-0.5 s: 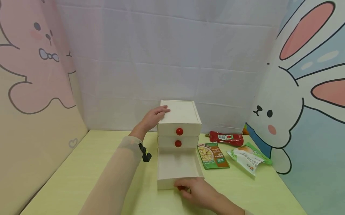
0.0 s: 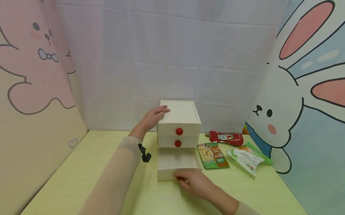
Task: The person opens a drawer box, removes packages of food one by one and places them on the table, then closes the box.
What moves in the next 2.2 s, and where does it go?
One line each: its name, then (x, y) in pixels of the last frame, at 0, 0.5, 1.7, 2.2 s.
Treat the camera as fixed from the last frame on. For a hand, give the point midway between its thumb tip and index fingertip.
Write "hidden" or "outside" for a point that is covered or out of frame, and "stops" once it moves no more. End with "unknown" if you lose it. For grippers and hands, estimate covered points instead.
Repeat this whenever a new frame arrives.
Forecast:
white drawer with red knob: (179, 164) (178, 159) (177, 155) (177, 153)
right hand: (175, 179) (174, 170) (173, 159) (173, 156)

